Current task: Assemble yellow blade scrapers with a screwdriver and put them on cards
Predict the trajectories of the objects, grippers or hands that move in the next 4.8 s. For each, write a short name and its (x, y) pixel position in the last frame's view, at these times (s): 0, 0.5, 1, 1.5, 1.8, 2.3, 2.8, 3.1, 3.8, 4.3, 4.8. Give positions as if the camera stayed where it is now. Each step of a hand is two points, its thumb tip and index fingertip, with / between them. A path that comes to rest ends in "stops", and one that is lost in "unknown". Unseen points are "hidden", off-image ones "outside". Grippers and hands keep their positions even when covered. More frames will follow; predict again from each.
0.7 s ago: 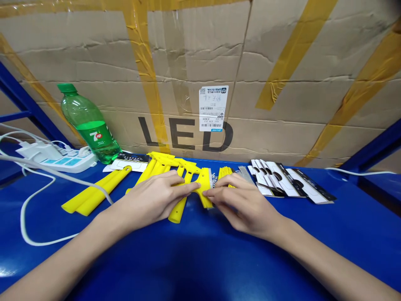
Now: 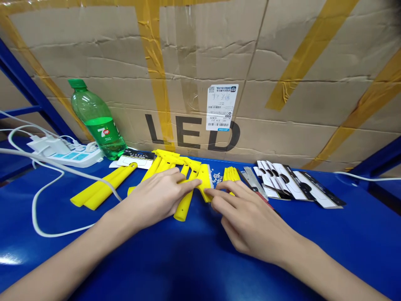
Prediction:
yellow blade scraper: (198, 184) (197, 181) (195, 181) (194, 186) (202, 194) (204, 194) (204, 194) (201, 194) (201, 192) (201, 199) (175, 198)
left hand: (183, 190)/(199, 183) (179, 189)/(196, 182) (179, 187)/(195, 182) (179, 192)/(199, 188) (181, 197)/(211, 196) (188, 197)/(212, 195) (185, 197)/(212, 197) (184, 198)/(211, 198) (177, 197)/(220, 195) (176, 207)/(222, 208) (198, 178)/(207, 166)
right hand: (225, 208)/(213, 214) (228, 179)/(227, 180) (220, 180)/(220, 182) (222, 180)/(225, 177) (228, 187)/(234, 200) (236, 195)/(233, 198) (238, 198)/(232, 197) (235, 203)/(233, 206) (220, 198)/(232, 201) (220, 205)/(237, 204) (236, 173)/(235, 174)

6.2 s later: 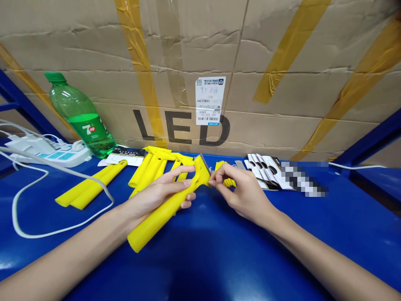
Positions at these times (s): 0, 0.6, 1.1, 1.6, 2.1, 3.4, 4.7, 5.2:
yellow blade scraper: (172, 204) (173, 201) (167, 190) (162, 185) (163, 189) (190, 220) (189, 222) (183, 211)
left hand: (192, 182)/(194, 168) (192, 183)/(195, 169) (183, 170)/(184, 156) (174, 166)/(175, 153) (178, 168)/(180, 155) (212, 199)/(215, 187) (213, 202)/(218, 188) (205, 188)/(202, 170)
right hand: (218, 181)/(221, 186) (215, 181)/(219, 167) (221, 174)/(217, 171) (209, 179)/(208, 178) (217, 185)/(207, 184) (220, 189)/(227, 174) (220, 195)/(230, 186) (247, 181)/(268, 181)

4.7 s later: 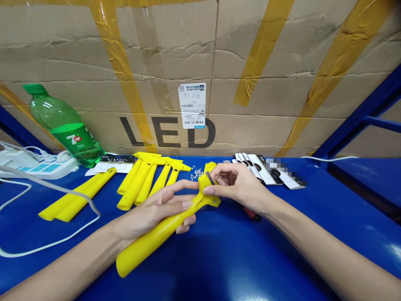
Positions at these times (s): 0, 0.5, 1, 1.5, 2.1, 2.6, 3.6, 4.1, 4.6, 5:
yellow blade scraper: (173, 223) (169, 214) (170, 210) (167, 212) (167, 212) (169, 220) (170, 224) (164, 218) stops
red and black screwdriver: (247, 211) (247, 211) (253, 176) (255, 187) (254, 188) (247, 185) (249, 185) (244, 185) (238, 184) (237, 185)
left hand: (195, 202)/(202, 188) (188, 190)/(188, 173) (187, 187)/(184, 170) (184, 186)/(180, 171) (184, 187)/(180, 172) (186, 186)/(182, 176) (200, 190)/(184, 180) (192, 184)/(178, 173) stops
right hand: (202, 195)/(212, 186) (230, 180)/(249, 178) (248, 183)/(246, 176) (258, 187)/(252, 185) (256, 189)/(250, 185) (260, 187)/(253, 181) (260, 193)/(258, 189) (257, 191)/(252, 179) (253, 190)/(252, 183) (254, 193)/(250, 183)

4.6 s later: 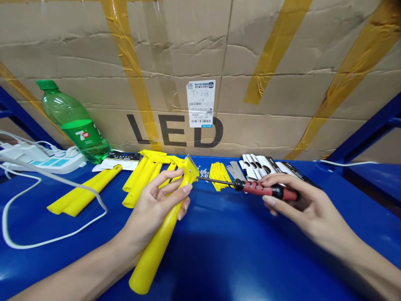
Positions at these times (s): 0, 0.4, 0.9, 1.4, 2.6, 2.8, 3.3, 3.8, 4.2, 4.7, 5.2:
yellow blade scraper: (170, 220) (170, 219) (175, 221) (172, 223) (175, 220) (177, 221) (175, 222) (175, 221) (177, 225) (174, 224) (171, 226)
red and black screwdriver: (252, 187) (249, 188) (256, 186) (255, 189) (256, 187) (255, 187) (252, 190) (258, 189) (258, 191) (263, 187) (263, 188)
left hand: (198, 185)/(186, 173) (198, 184)/(183, 173) (204, 186)/(189, 174) (201, 183)/(187, 172) (206, 190)/(190, 175) (206, 189)/(190, 175) (202, 186)/(190, 175) (203, 188)/(190, 176) (208, 192)/(195, 178) (200, 190)/(188, 178) (202, 191)/(190, 181)
right hand: (265, 194)/(263, 186) (267, 196)/(261, 186) (276, 186)/(265, 184) (282, 176)/(264, 181) (275, 186)/(269, 184) (276, 176)/(270, 183) (270, 184)/(265, 190) (270, 193)/(262, 186) (272, 180)/(266, 187) (278, 193)/(278, 185) (278, 192)/(276, 186)

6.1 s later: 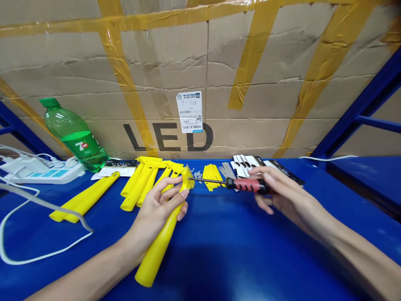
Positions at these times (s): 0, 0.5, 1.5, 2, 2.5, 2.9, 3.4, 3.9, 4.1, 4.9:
yellow blade scraper: (169, 222) (167, 222) (165, 223) (167, 222) (167, 221) (169, 222) (171, 223) (168, 220) (169, 222) (167, 211)
red and black screwdriver: (240, 184) (238, 182) (235, 183) (237, 186) (241, 184) (244, 184) (244, 186) (244, 185) (245, 184) (251, 192)
left hand: (194, 190)/(185, 182) (192, 188)/(184, 182) (190, 191)/(183, 184) (192, 190)/(181, 184) (195, 191)/(182, 183) (195, 191)/(184, 184) (196, 190)/(185, 181) (195, 190)/(183, 181) (194, 190)/(182, 181) (182, 178)/(166, 163)
right hand: (263, 174)/(251, 176) (261, 176)/(252, 177) (259, 183)/(252, 176) (263, 175)/(251, 180) (260, 182)/(254, 177) (262, 182)/(257, 177) (268, 173)/(258, 179) (260, 184)/(253, 180) (261, 186)/(252, 180) (251, 184)/(244, 181)

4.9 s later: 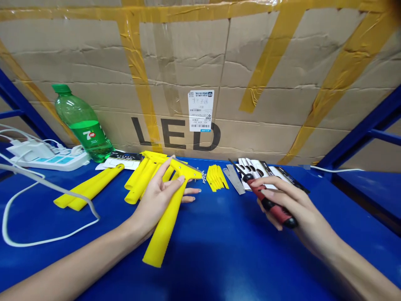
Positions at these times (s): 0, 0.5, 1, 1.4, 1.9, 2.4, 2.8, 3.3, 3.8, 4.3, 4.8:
yellow blade scraper: (172, 207) (190, 201) (217, 196) (215, 197) (219, 199) (215, 195) (196, 188) (194, 188) (183, 166) (197, 150) (212, 165)
red and black screwdriver: (263, 196) (241, 193) (258, 202) (258, 202) (258, 202) (258, 202) (258, 202) (258, 202) (258, 202) (258, 202) hidden
black and white packaging card: (289, 177) (289, 177) (289, 177) (290, 175) (288, 182) (285, 169) (235, 182) (233, 197) (231, 194) (220, 179) (241, 197)
left hand: (190, 176)/(172, 159) (218, 171)/(209, 159) (247, 179)/(232, 153) (246, 179)/(232, 157) (251, 181)/(237, 156) (236, 176)/(214, 152) (198, 163)/(203, 159) (196, 165)/(198, 163) (175, 151)/(179, 145) (193, 139)/(195, 137) (201, 148)/(200, 141)
right hand: (259, 187)/(251, 184) (233, 200)/(230, 193) (280, 192)/(263, 172) (282, 193)/(261, 181) (294, 194)/(277, 173) (288, 175)/(293, 176) (236, 181)/(237, 181) (234, 185)/(238, 202) (232, 189)/(235, 203) (222, 191)/(238, 161) (235, 193)/(234, 177)

